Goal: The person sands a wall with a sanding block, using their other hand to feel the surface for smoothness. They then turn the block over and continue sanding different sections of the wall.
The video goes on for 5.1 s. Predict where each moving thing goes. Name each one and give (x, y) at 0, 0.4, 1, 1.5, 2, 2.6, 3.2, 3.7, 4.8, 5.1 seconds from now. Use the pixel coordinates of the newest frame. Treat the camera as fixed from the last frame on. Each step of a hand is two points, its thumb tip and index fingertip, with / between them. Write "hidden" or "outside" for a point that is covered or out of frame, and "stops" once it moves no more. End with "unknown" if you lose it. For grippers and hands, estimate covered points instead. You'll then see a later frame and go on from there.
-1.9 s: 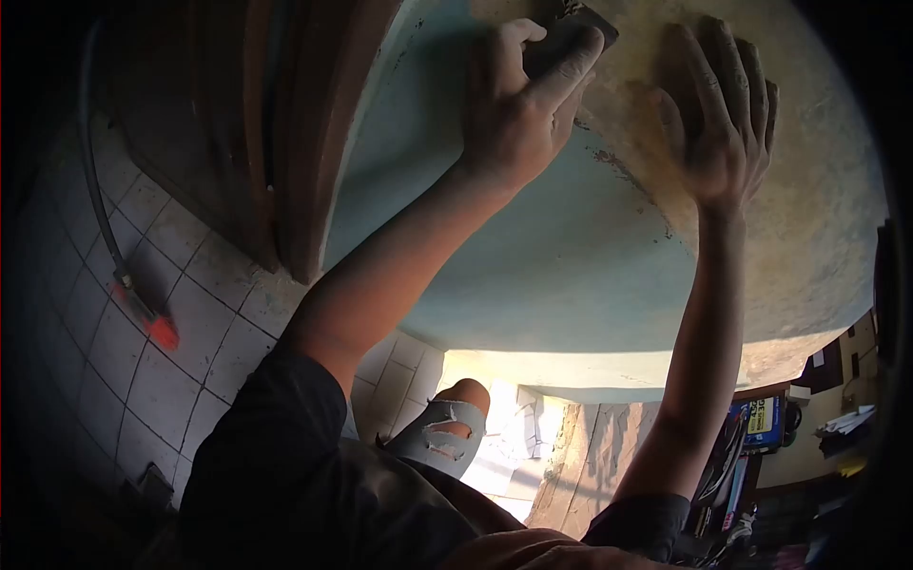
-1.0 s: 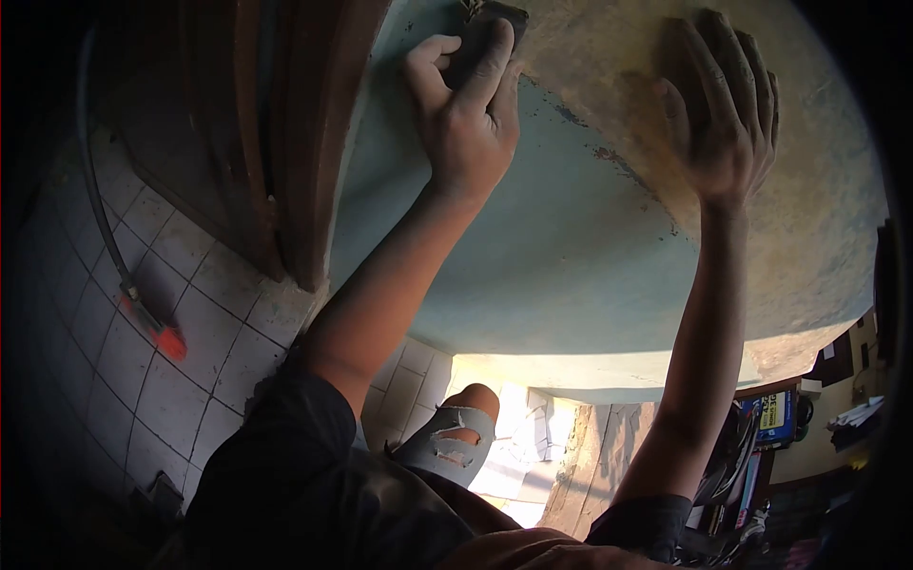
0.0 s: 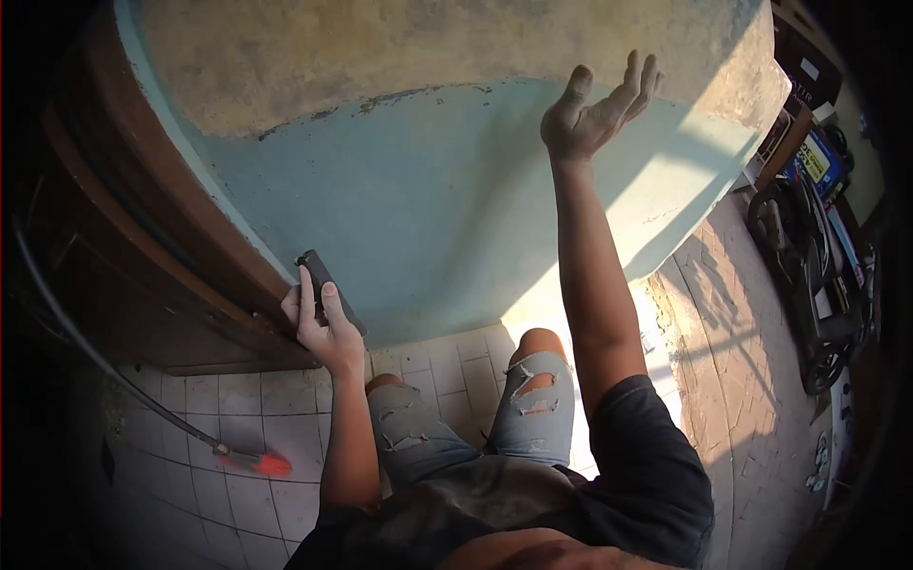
dark sanding block: (328, 289) (394, 249) (577, 200) (601, 106) (639, 121) (589, 81) (565, 78) (663, 130) (628, 107) (526, 74)
left hand: (327, 284)/(305, 266) (364, 236)/(356, 211) (511, 174)/(483, 148) (396, 69)/(402, 18) (367, 96)/(374, 42) (357, 117)/(358, 58) (353, 124)/(367, 71) (331, 129)/(333, 68) (344, 133)/(352, 75) (361, 125)/(369, 68)
right hand: (569, 68)/(641, 52) (434, 207)/(468, 154) (602, 182)/(599, 153) (584, 98)/(626, 93) (626, 109)/(656, 113) (579, 80)/(614, 72) (551, 79)/(588, 65) (644, 119)/(670, 118) (617, 107)/(644, 92) (507, 83)/(539, 55)

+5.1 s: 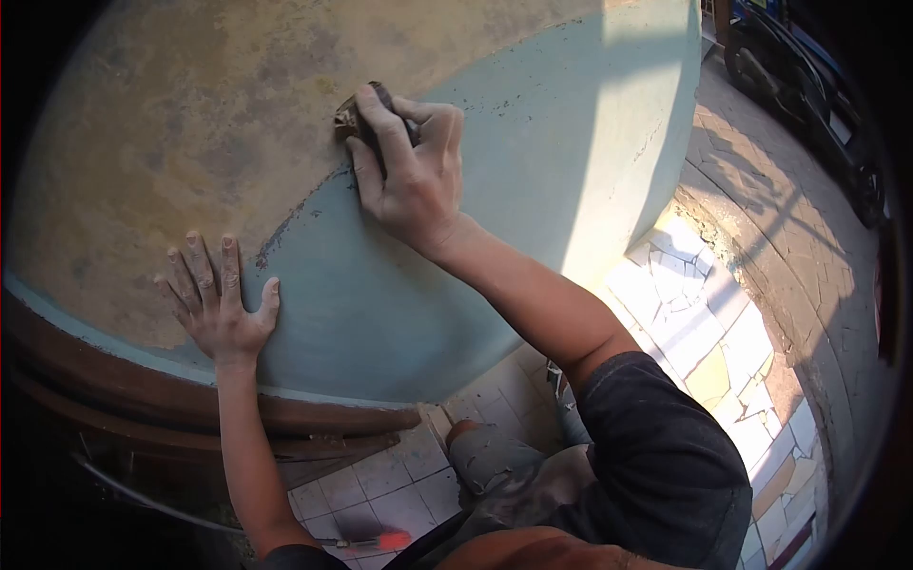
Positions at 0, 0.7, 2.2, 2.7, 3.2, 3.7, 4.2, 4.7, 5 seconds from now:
dark sanding block: (368, 123) (295, 197) (598, 103) (463, 217) (435, 245) (504, 176) (534, 154) (603, 123) (402, 263)
left hand: (271, 274)/(231, 231) (264, 275)/(221, 235) (276, 278)/(241, 231) (280, 275)/(244, 225) (296, 265)/(259, 212) (308, 266)/(278, 214) (316, 262)/(289, 209) (313, 268)/(286, 219) (319, 272)/(288, 223)
right hand: (361, 144)/(362, 94) (299, 223)/(274, 190) (584, 104)/(607, 81) (456, 231)/(458, 210) (428, 254)/(434, 232) (486, 184)/(510, 156) (518, 154)/(549, 131) (591, 116)/(614, 106) (413, 256)/(410, 236)

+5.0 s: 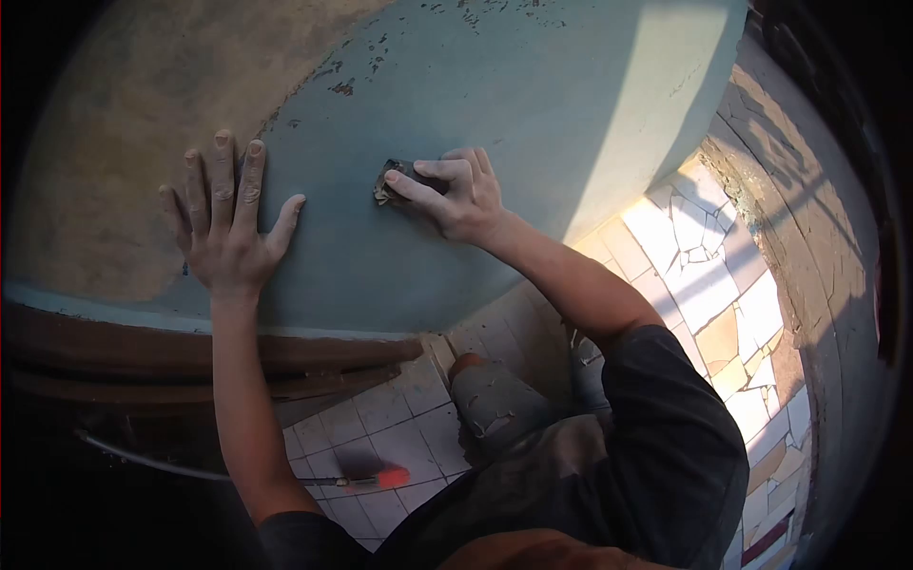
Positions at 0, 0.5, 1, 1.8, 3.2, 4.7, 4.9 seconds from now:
dark sanding block: (404, 181) (371, 219) (445, 142) (473, 131) (454, 143) (519, 118) (514, 124)
left hand: (305, 195)/(265, 141) (310, 201)/(271, 149) (307, 196)/(273, 151) (293, 199)/(263, 157) (275, 189)/(260, 147) (307, 175)/(299, 132) (304, 181)/(297, 137)
right hand: (417, 174)/(413, 149) (377, 217)/(374, 201) (431, 153)/(447, 124) (459, 146)/(474, 115) (432, 147)/(487, 110) (504, 114)/(560, 98) (501, 126)/(543, 90)

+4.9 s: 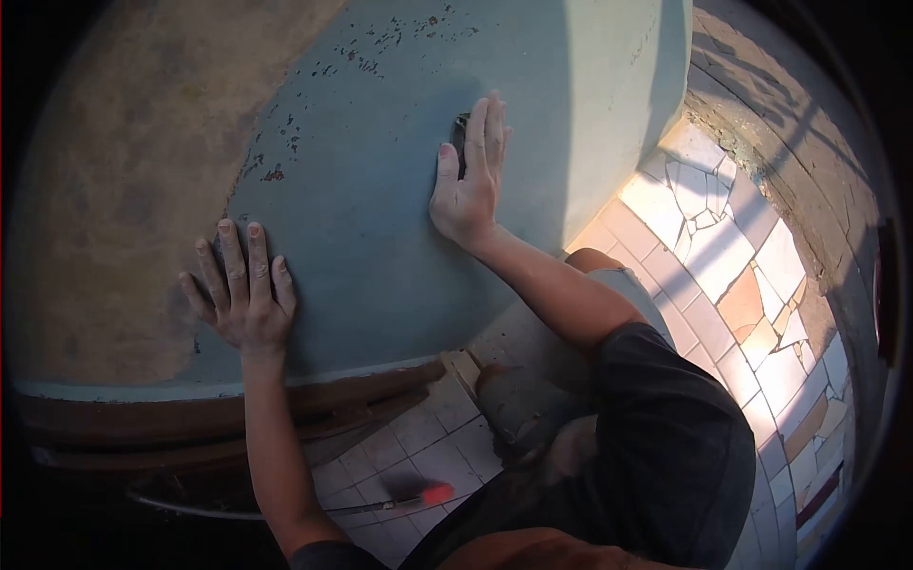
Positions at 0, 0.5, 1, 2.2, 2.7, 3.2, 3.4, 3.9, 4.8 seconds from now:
dark sanding block: (461, 145) (454, 171) (400, 214) (574, 110) (554, 136) (543, 155) (540, 151) (527, 155) hidden
left hand: (274, 255)/(256, 218) (279, 255)/(259, 218) (286, 246)/(264, 212) (314, 263)/(267, 229) (414, 267)/(360, 269) (452, 253)/(407, 249) (453, 247)/(411, 239) (439, 271)/(396, 261) (445, 262)/(402, 262)
right hand: (449, 151)/(482, 102) (445, 184)/(479, 140) (394, 234)/(394, 193) (555, 115)/(577, 102) (559, 114)/(592, 96) (526, 136)/(543, 122) (519, 139)/(538, 120) (521, 174)/(539, 147) (511, 195)/(538, 164)

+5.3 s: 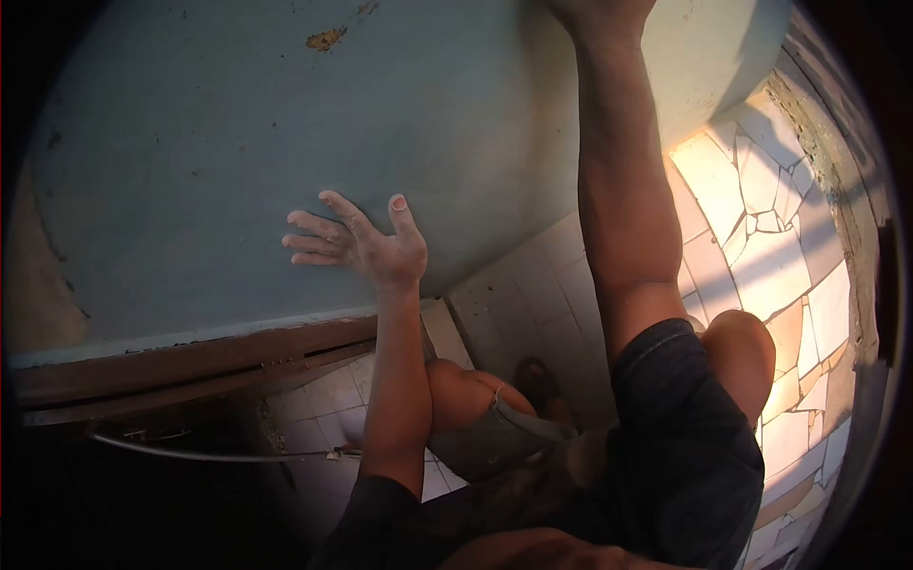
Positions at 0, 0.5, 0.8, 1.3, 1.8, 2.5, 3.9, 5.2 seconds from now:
dark sanding block: hidden hidden (531, 67) (559, 49) (670, 106) (601, 168) (606, 172) (596, 172)
right hand: (471, 149)/(525, 105) outside (480, 95)/(531, 41) (530, 35)/outside (601, 111)/(645, 106) (603, 148)/(620, 172) (601, 142)/(623, 163) (596, 152)/(613, 179)

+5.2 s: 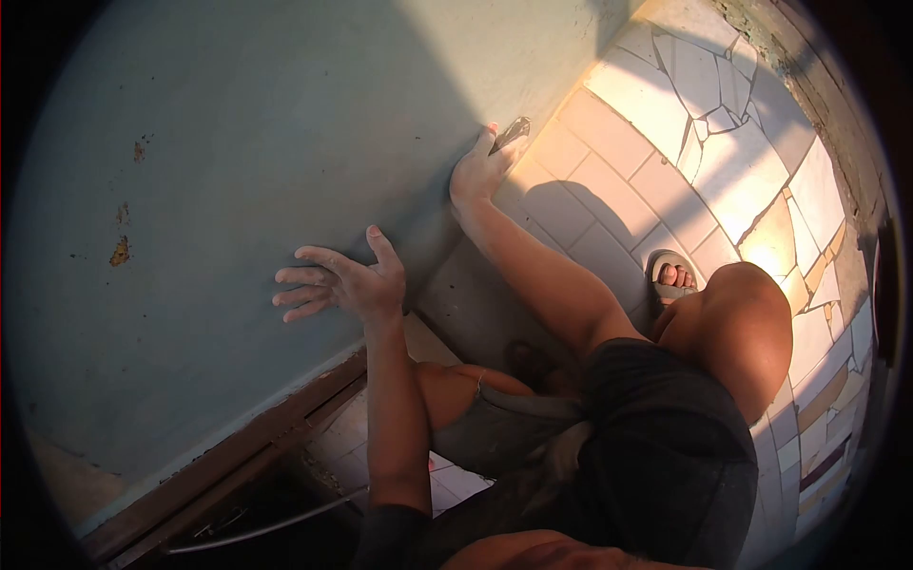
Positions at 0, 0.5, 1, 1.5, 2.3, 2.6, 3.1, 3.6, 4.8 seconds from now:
dark sanding block: (502, 141) (498, 147) (462, 173) (520, 113) (462, 201) (545, 89) (498, 143) (532, 103) (522, 109)
left hand: (372, 228)/(291, 253) (388, 209)/(291, 250) (385, 265)/(311, 238) (422, 382)/(373, 345) (298, 218)/(203, 245) (306, 243)/(240, 252) (307, 247)/(255, 248) (322, 235)/(276, 230) (329, 220)/(273, 218)
right hand: (491, 122)/(526, 138) (492, 128)/(518, 153) (456, 160)/(484, 166) (530, 98)/(539, 107) (484, 169)/(494, 172) (557, 69)/(562, 71) (517, 107)/(528, 101) (556, 79)/(563, 75) (539, 93)/(535, 87)

